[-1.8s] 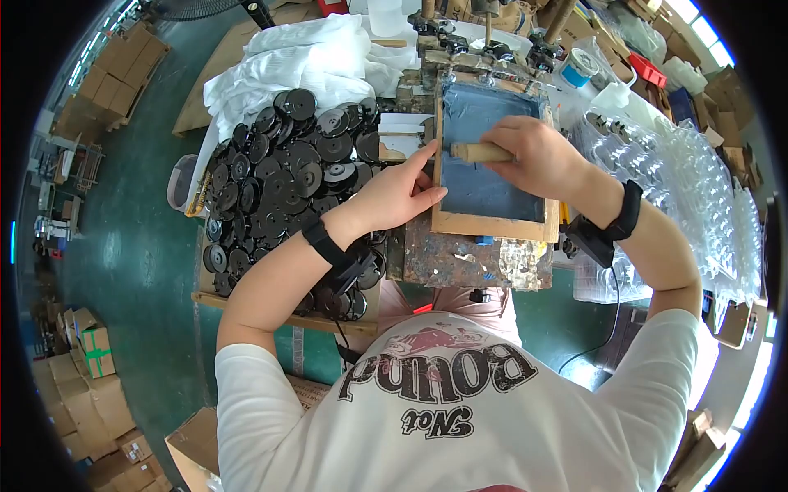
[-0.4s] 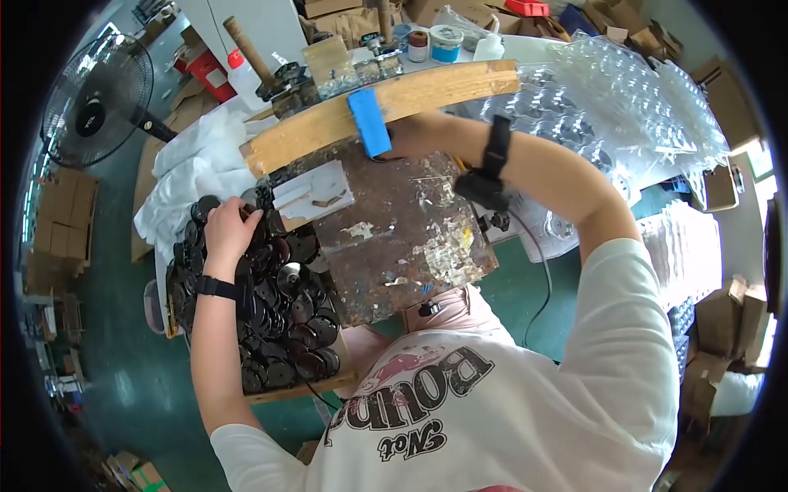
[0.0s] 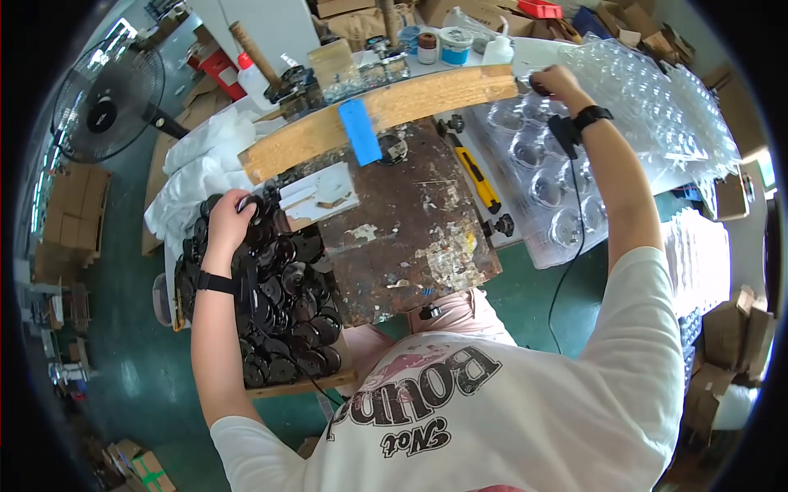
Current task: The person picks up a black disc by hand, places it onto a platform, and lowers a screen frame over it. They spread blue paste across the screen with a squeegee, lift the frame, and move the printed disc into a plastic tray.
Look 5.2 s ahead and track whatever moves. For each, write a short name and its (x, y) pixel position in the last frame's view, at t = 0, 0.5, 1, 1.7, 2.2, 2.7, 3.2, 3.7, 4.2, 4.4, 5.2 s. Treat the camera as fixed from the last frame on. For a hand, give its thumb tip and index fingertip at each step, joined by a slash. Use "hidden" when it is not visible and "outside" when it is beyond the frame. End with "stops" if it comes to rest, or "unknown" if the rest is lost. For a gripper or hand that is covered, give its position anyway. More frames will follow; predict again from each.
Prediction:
wooden screen frame with blue mesh: (373, 108) (373, 108) (383, 101) (381, 184) (381, 184) (374, 109) (374, 109) (374, 109) (374, 109) (374, 109) (390, 113)
wooden squeegee: (334, 66) (334, 66) (334, 66) (334, 130) (343, 129) (335, 66) stops
black disc: (249, 205) (325, 177) (329, 187) hidden hidden (292, 207) (306, 192) (483, 101) (569, 76) (563, 74) (559, 76)
black disc: hidden hidden hidden hidden hidden hidden (250, 260) (231, 240) (265, 227) (290, 206) (327, 186)
left hand: (253, 206)/(245, 193) (326, 174)/(326, 157) (323, 191)/(328, 167) (342, 237)/(323, 196) (336, 234)/(321, 194) (261, 223)/(259, 182) (251, 266)/(242, 257) (231, 233)/(231, 224) (265, 228)/(261, 203) (292, 209)/(290, 185) (314, 199)/(320, 170)
right hand: (531, 76)/(540, 84) (496, 55)/(494, 46) (451, 42)/(435, 42) (351, 138)/(342, 121) (355, 134)/(344, 114) (436, 123)/(437, 110) (320, 196)/(323, 179) (451, 126)/(458, 122) (571, 72)/(574, 78) (556, 65)/(557, 66) (459, 60)/(447, 63)

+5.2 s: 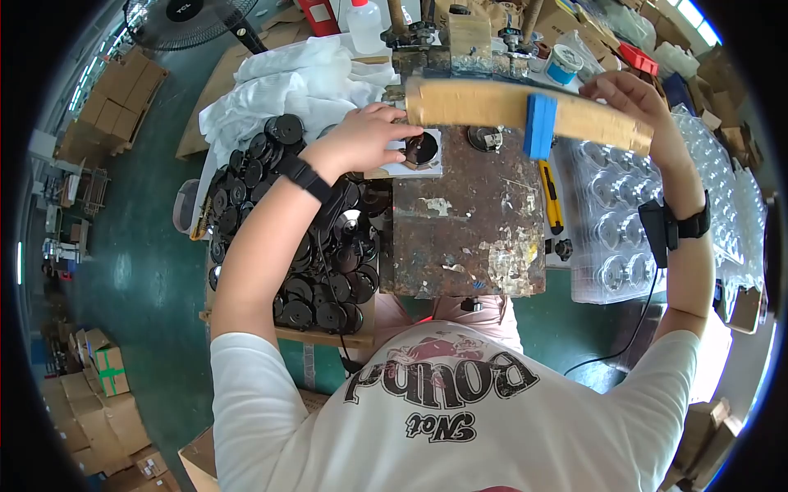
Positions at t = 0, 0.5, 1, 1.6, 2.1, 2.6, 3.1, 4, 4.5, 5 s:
wooden screen frame with blue mesh: (523, 106) (475, 167) (475, 166) (512, 109) (523, 96) stops
wooden squeegee: (469, 39) (470, 86) (457, 169) (469, 40) stops
black disc: (420, 148) hidden hidden (406, 154) (411, 143) (551, 138) (595, 153) stops
left hand: (403, 155)/(418, 129) (423, 207)/(414, 161) (422, 212)/(414, 162) (397, 156)/(409, 102) (326, 174)/(321, 151) (329, 170)/(322, 144) (326, 169)/(324, 141) (275, 210)/(269, 185) (291, 205)/(284, 178) (332, 169)/(323, 155)
right hand: (603, 91)/(588, 86) (482, 86)/(475, 62) (474, 170)/(463, 148) (561, 99)/(556, 85) (408, 153)/(414, 132) (544, 143)/(545, 135) (633, 131)/(637, 128) (664, 130)/(661, 136) (659, 127)/(656, 128) (625, 123)/(615, 115)

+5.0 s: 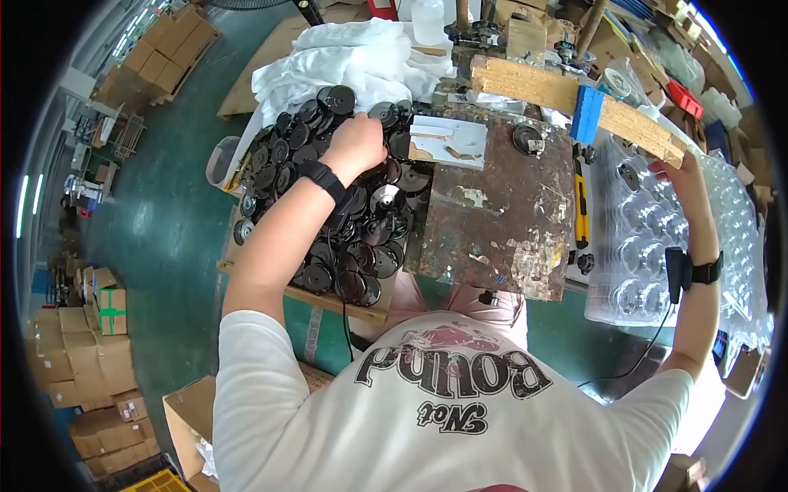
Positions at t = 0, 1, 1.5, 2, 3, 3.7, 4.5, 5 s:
wooden screen frame with blue mesh: (573, 98) (573, 98) (569, 96) (533, 152) (521, 158) (572, 102) stops
wooden squeegee: (526, 39) (526, 39) (526, 39) (526, 39) (523, 89) (524, 42) stops
black disc: (380, 133) (475, 142) (471, 140) hidden hidden (465, 133) (636, 212) (633, 216)
black disc: hidden hidden hidden hidden hidden (398, 112) (382, 115) (477, 131)
left hand: (378, 144)/(372, 129) (493, 148)/(499, 133) (465, 144)/(482, 126) (456, 160)/(459, 127) (460, 183)/(462, 148) (393, 121)/(398, 95) (391, 120)/(386, 104) (477, 132)/(485, 114)
right hand: (661, 151)/(653, 142) (661, 176)/(652, 169) (654, 160)/(645, 147) (601, 131)/(587, 106) (546, 92)/(543, 74) (456, 148)/(471, 130) (634, 203)/(636, 193) (639, 160)/(639, 145)

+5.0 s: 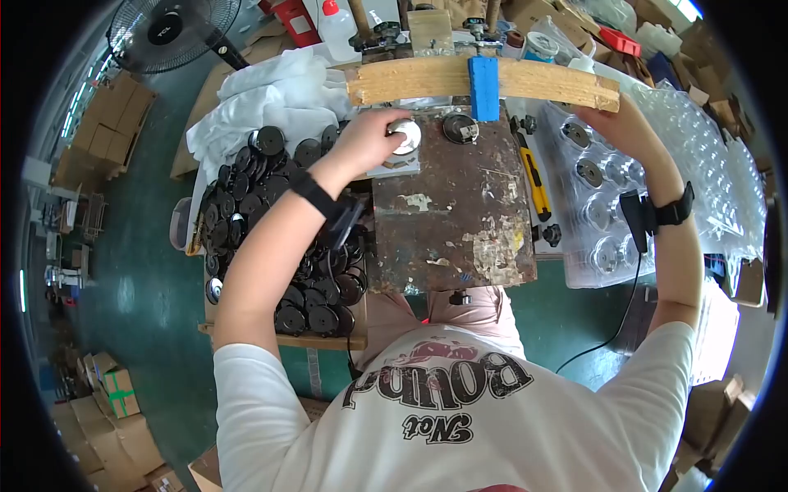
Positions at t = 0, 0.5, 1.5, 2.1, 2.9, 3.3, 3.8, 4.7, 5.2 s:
wooden screen frame with blue mesh: (480, 77) (482, 76) (450, 158) (447, 159) (481, 75) (481, 75) (481, 75) (481, 76) (452, 154)
wooden squeegee: (430, 32) (430, 32) (437, 74) (425, 153) (433, 30) stops
black disc: (403, 135) (396, 146) hidden hidden (394, 145) (399, 136) (597, 125) (605, 138) (605, 138)
black disc: hidden hidden hidden hidden (313, 197) (300, 174) (315, 168) (399, 145) hidden
left hand: (402, 136)/(407, 116) (395, 143)/(400, 128) (396, 196)/(387, 152) (399, 204)/(389, 155) (319, 200)/(327, 174) (297, 177)/(301, 171) (311, 165)/(315, 146) (394, 150)/(405, 129) (391, 174)/(385, 135)
right hand: (578, 114)/(575, 99) (574, 85)/(557, 59) (459, 77)/(443, 57) (436, 157)/(430, 139) (441, 154)/(443, 133) (395, 150)/(402, 134) (584, 120)/(588, 112) (575, 79)/(565, 66) (490, 84)/(485, 64)

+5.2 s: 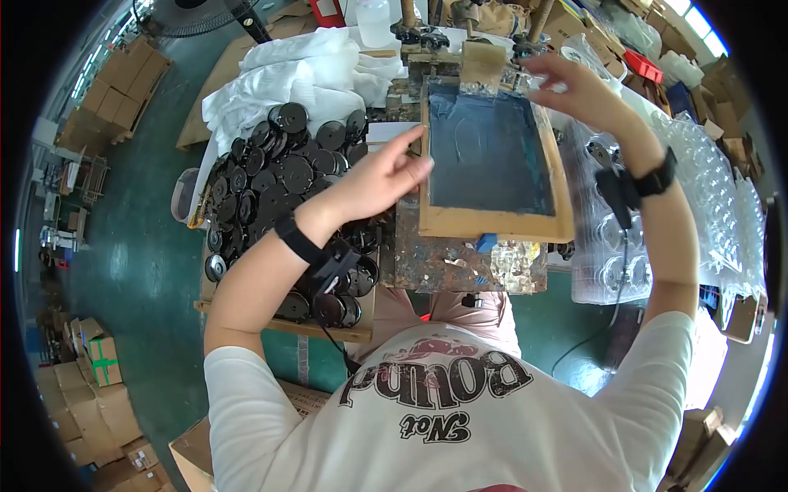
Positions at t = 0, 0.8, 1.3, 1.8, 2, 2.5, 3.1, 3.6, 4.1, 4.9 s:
wooden screen frame with blue mesh: (490, 157) (482, 161) (536, 90) (536, 90) (536, 90) (536, 90) (536, 90) (535, 98) (482, 161) (491, 156)
wooden squeegee: (481, 68) (467, 102) (500, 36) (500, 36) (500, 36) (500, 36) (500, 36) (500, 36) (484, 83) (473, 68)
black disc: hidden hidden (423, 141) (427, 131) (487, 131) (652, 169) (645, 168) stops
black disc: hidden hidden hidden (310, 167) (305, 166) (339, 143) (434, 136) (427, 140) hidden hidden
left hand: (426, 169)/(421, 128) (427, 186)/(421, 140) (369, 140)/(372, 110) (318, 180)/(294, 167) (308, 166)/(299, 158) (347, 142)/(350, 125) (439, 135)/(445, 117) (408, 144)/(426, 122) (427, 192)/(419, 145) (426, 181)/(425, 141)
right hand: (534, 95)/(530, 74) (483, 116)/(481, 95) (540, 137)/(543, 132) (420, 145)/(427, 129) (474, 146)/(476, 130) (644, 159)/(650, 160) (641, 124)/(642, 113) (608, 110)/(594, 89) (492, 84)/(494, 64) (507, 71)/(499, 47)

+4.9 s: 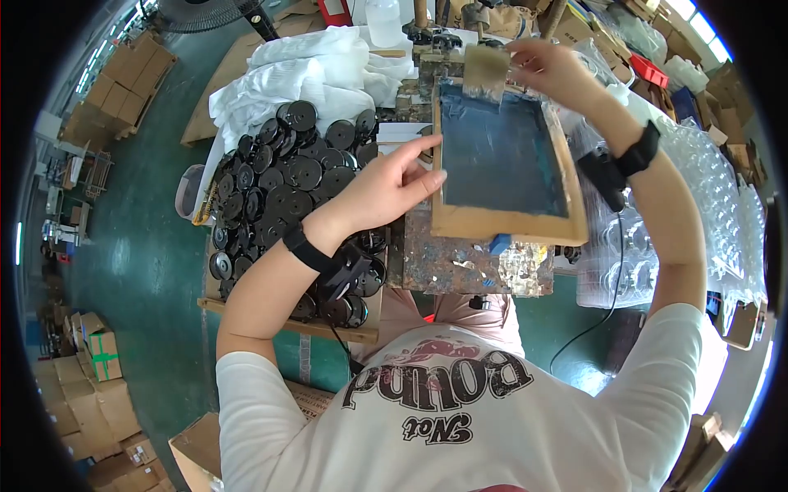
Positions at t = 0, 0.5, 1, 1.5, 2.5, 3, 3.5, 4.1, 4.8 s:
wooden screen frame with blue mesh: (502, 160) (552, 97) (552, 97) (552, 97) (540, 95) (509, 147) (490, 165) (517, 139) (555, 88)
wooden squeegee: (485, 71) (491, 41) (491, 41) (491, 41) (491, 41) (491, 41) (463, 119) (501, 43) (501, 43)
black disc: hidden (437, 142) (476, 128) (664, 166) hidden hidden hidden hidden hidden
black disc: hidden hidden (355, 182) (336, 150) (443, 141) (429, 140) hidden hidden (428, 136)
left hand: (438, 183)/(437, 143) (391, 130)/(402, 99) (338, 189)/(351, 164) (333, 150)/(334, 141) (441, 147)/(451, 126) (423, 153)/(426, 118) (432, 197)/(426, 158) (440, 162)/(443, 118) (373, 212)/(374, 188)
right hand: (519, 75)/(511, 51) (504, 151)/(508, 129) (458, 141)/(461, 123) (647, 161)/(650, 162) (627, 117)/(622, 98) (581, 123)/(564, 102) (480, 131)/(474, 114) (550, 66)/(548, 50) (420, 149)/(424, 124)

